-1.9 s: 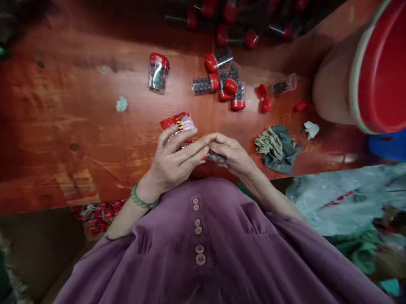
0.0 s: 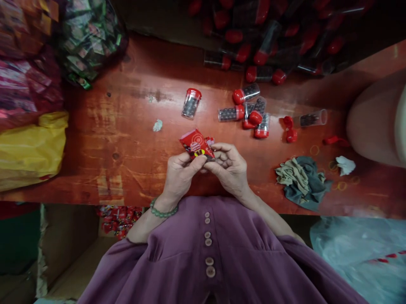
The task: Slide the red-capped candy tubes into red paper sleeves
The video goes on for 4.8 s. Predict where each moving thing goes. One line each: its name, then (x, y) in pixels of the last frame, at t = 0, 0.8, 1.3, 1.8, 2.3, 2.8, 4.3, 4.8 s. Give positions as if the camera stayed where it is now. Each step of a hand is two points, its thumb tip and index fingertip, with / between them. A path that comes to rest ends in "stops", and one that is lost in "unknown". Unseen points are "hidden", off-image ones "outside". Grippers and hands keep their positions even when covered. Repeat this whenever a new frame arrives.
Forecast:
red-capped candy tube: (258, 112) (258, 112) (258, 112) (258, 112) (258, 112) (249, 116) (249, 142) (246, 145)
stack of flat red sleeves: (209, 142) (209, 142) (209, 142) (209, 142) (209, 142) (205, 150) (210, 150) (210, 150)
grey-green rag: (303, 182) (303, 182) (308, 184) (313, 184) (303, 187) stops
right hand: (202, 164)/(208, 149) (242, 181)/(243, 168) (287, 171)/(286, 177) (298, 183)/(291, 177) (285, 132)/(277, 118) (246, 123)/(243, 109) (255, 143)/(249, 128) (246, 151)/(243, 137)

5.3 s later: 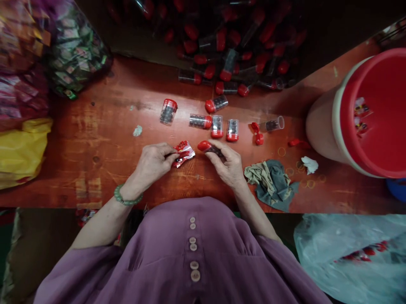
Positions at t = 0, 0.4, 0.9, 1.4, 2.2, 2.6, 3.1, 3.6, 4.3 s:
red-capped candy tube: (210, 149) (203, 153) (195, 163) (194, 171) (187, 165) (182, 157) (173, 158) (177, 160) (175, 156)
red printed sleeve: (182, 151) (180, 156) (180, 168) (180, 175) (167, 161) (167, 155) (149, 148) (147, 149) (144, 141)
left hand: (178, 153)/(179, 157) (179, 161)/(179, 160) (181, 166)/(181, 165) (183, 173)/(184, 175) (177, 165)/(179, 162) (179, 162)/(183, 160) (161, 152)/(166, 156) (161, 154)/(167, 151) (153, 149)/(165, 146)
right hand: (207, 153)/(205, 142) (201, 158)/(197, 147) (196, 167)/(188, 160) (193, 173)/(182, 167) (185, 163)/(180, 157) (184, 158)/(181, 150) (171, 167)/(168, 148) (172, 168)/(173, 155) (165, 162)/(170, 155)

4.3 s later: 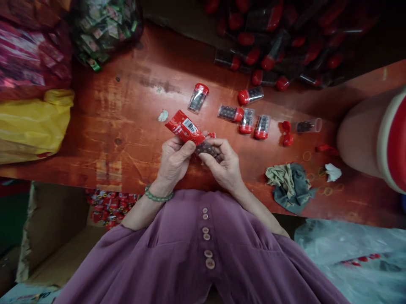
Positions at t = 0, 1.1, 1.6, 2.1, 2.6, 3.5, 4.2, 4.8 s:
red-capped candy tube: (206, 148) (200, 146) (198, 145) (169, 163) hidden hidden hidden hidden
red printed sleeve: (185, 129) (187, 134) (195, 143) (171, 164) hidden hidden hidden hidden
red-capped candy tube: (199, 98) (199, 98) (199, 98) (199, 98) (199, 98) (198, 96) (222, 113) (239, 151)
stack of flat red sleeves: (211, 136) (211, 136) (211, 136) (211, 136) (203, 148) (209, 143) (211, 146) (207, 139)
left hand: (198, 139)/(202, 137) (194, 142)/(200, 136) (202, 150)/(209, 148) (178, 171)/(182, 164) unknown
right hand: (199, 154)/(202, 147) (198, 155)/(201, 137) (201, 158)/(208, 150) (195, 175)/(197, 161) (209, 155)/(204, 146) (189, 100)/(203, 89) (228, 104)/(217, 100) (247, 145)/(234, 144)

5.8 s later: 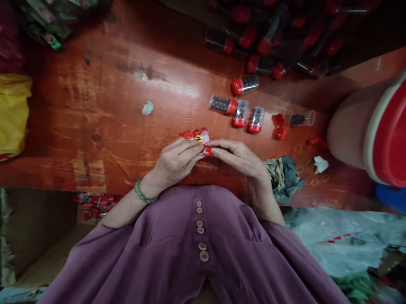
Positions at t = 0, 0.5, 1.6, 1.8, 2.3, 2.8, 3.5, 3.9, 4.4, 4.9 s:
red-capped candy tube: (212, 152) (208, 154) (203, 148) (195, 144) (190, 135) (186, 132) (185, 130) (187, 130) (185, 127) (190, 145)
red printed sleeve: (200, 153) (198, 155) (184, 139) (173, 129) (172, 120) (169, 112) (174, 109) (168, 115) (175, 117) (187, 141)
left hand: (202, 156)/(206, 150) (205, 159)/(207, 150) (192, 153)/(195, 133) (192, 141)/(196, 133) (190, 137)/(192, 129) (183, 125)/(192, 123) (189, 124)/(193, 132) (189, 126)/(192, 128) (194, 130)/(193, 132) (202, 151)/(207, 146)
right hand: (210, 151)/(199, 146) (208, 148)/(204, 155) (212, 127)/(197, 151) (204, 134)/(189, 140) (197, 142)/(193, 136) (193, 140)/(191, 134) (194, 140)/(193, 127) (193, 140)/(195, 128) (191, 140)/(195, 123) (198, 156)/(207, 151)

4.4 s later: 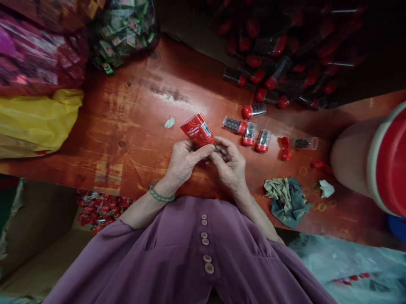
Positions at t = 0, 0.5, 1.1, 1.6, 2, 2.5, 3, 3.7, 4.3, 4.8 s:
red-capped candy tube: (204, 142) (208, 157) (195, 178) hidden hidden hidden hidden hidden hidden hidden
red printed sleeve: (198, 133) (205, 154) (192, 175) hidden hidden hidden hidden hidden hidden hidden
red-capped candy tube: (235, 125) (235, 125) (235, 125) (235, 125) (235, 125) (233, 124) (244, 137) (236, 149) (244, 156) (241, 185)
red printed sleeve: hidden hidden hidden hidden hidden hidden (216, 155) (215, 154) (218, 155) (225, 167)
stack of flat red sleeves: (213, 148) (213, 148) (213, 148) (206, 154) (209, 150) (216, 155) (216, 149) stops
left hand: (214, 145)/(210, 146) (219, 163)/(222, 159) (202, 186)/(208, 178) (96, 244)/(91, 221) (214, 170)/(219, 158) (207, 158)/(208, 162) (210, 157)/(211, 158) (208, 157)/(210, 162) (221, 160)/(221, 162) (225, 172)/(227, 173)
right hand: (208, 154)/(212, 139) (215, 168)/(221, 164) (197, 197)/(209, 190) (214, 163)/(210, 154) (215, 162)/(208, 159) (231, 132)/(228, 120) (246, 142)/(247, 122) (237, 154)/(234, 139) (246, 160)/(246, 147) (248, 185)/(232, 163)

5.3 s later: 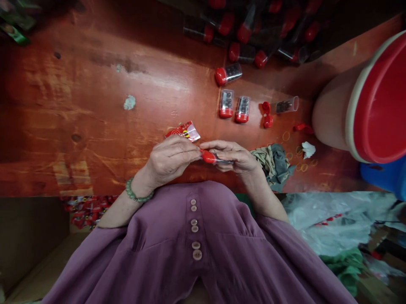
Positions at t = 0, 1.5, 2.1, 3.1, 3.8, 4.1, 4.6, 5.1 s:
red-capped candy tube: (216, 159) (191, 143) (187, 138) (176, 136) (171, 133) (167, 130) (167, 131) (171, 130)
red printed sleeve: (197, 153) (167, 131) (157, 123) (144, 123) (149, 114) (142, 110) (138, 112) (152, 116)
left hand: (197, 157)/(203, 158) (183, 139)/(185, 137) (172, 133)/(177, 138) (161, 129)/(168, 125) (164, 117)/(168, 126) (150, 113)/(167, 122) (144, 114)/(160, 122) (166, 121)/(170, 128)
right hand: (216, 155)/(202, 148) (186, 154)/(183, 130) (187, 144)/(181, 128) (174, 145)/(172, 131) (175, 145)/(165, 118) (173, 143)/(164, 114) (168, 144)/(165, 117) (169, 142)/(167, 115)

